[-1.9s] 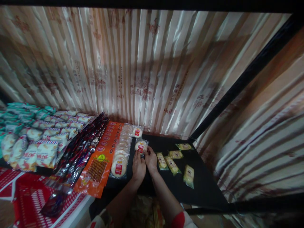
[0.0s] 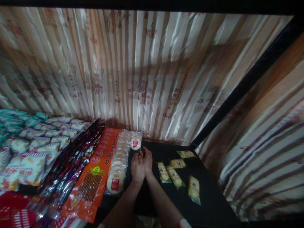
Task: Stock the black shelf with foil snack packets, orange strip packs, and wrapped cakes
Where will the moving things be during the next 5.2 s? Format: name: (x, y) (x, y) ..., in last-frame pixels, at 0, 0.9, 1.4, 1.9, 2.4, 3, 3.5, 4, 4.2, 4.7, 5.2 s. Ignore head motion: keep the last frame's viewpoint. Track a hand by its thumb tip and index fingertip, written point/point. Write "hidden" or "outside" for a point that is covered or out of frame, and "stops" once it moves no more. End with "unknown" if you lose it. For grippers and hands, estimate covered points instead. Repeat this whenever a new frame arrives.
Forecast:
left hand: (139, 157)/(138, 154) outside outside/(140, 221) (142, 221)/(140, 223) (141, 226)/(142, 221) outside outside outside outside outside outside/(142, 205)
right hand: (142, 153)/(142, 149) outside/(144, 227) (156, 222)/(151, 215) unknown

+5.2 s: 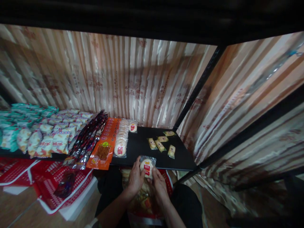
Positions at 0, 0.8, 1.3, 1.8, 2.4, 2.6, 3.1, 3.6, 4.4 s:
round white rice cracker packet with red label: (147, 167) (141, 155) (139, 147) (137, 140) (135, 133) (135, 131) stops
left hand: (142, 170)/(139, 157) (136, 157)/(135, 151) (136, 155)/(133, 147) (137, 148)/(133, 142) (136, 139)/(134, 135) (136, 137)/(133, 134) (135, 136)/(133, 133) (135, 137)/(134, 132) (139, 153)/(142, 150)
right hand: (153, 168)/(148, 167) (145, 156)/(143, 155) (143, 148)/(142, 149) (141, 141)/(140, 141) (139, 133)/(139, 134) (139, 132)/(138, 132) (138, 131)/(137, 131) (138, 132)/(138, 131) (144, 148)/(142, 146)

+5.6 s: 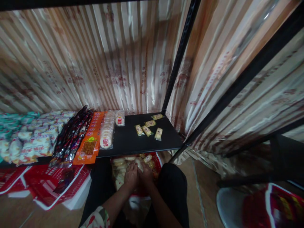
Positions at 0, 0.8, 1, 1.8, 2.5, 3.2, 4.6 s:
round white rice cracker packet with red label: (139, 165) (140, 167) (141, 166) (140, 166) (128, 161) (126, 153) (123, 129)
left hand: (136, 171)/(137, 164) (139, 176)/(138, 164) (140, 174)/(139, 162) (135, 166)/(136, 165) (124, 161)/(125, 159) (122, 154)/(123, 153) (123, 139)/(122, 131)
right hand: (139, 168)/(140, 163) (143, 173)/(141, 166) (144, 172)/(142, 167) (142, 164)/(141, 163) (134, 157)/(135, 157) (130, 152)/(132, 148) (126, 129)/(126, 130)

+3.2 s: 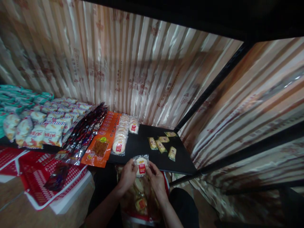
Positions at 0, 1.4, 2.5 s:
round white rice cracker packet with red label: (141, 166) (138, 138) (135, 130)
left hand: (137, 166)/(137, 165) (136, 148)/(136, 139) (136, 141)/(134, 133)
right hand: (147, 167)/(147, 162) (141, 138)/(140, 139) (138, 132)/(138, 130)

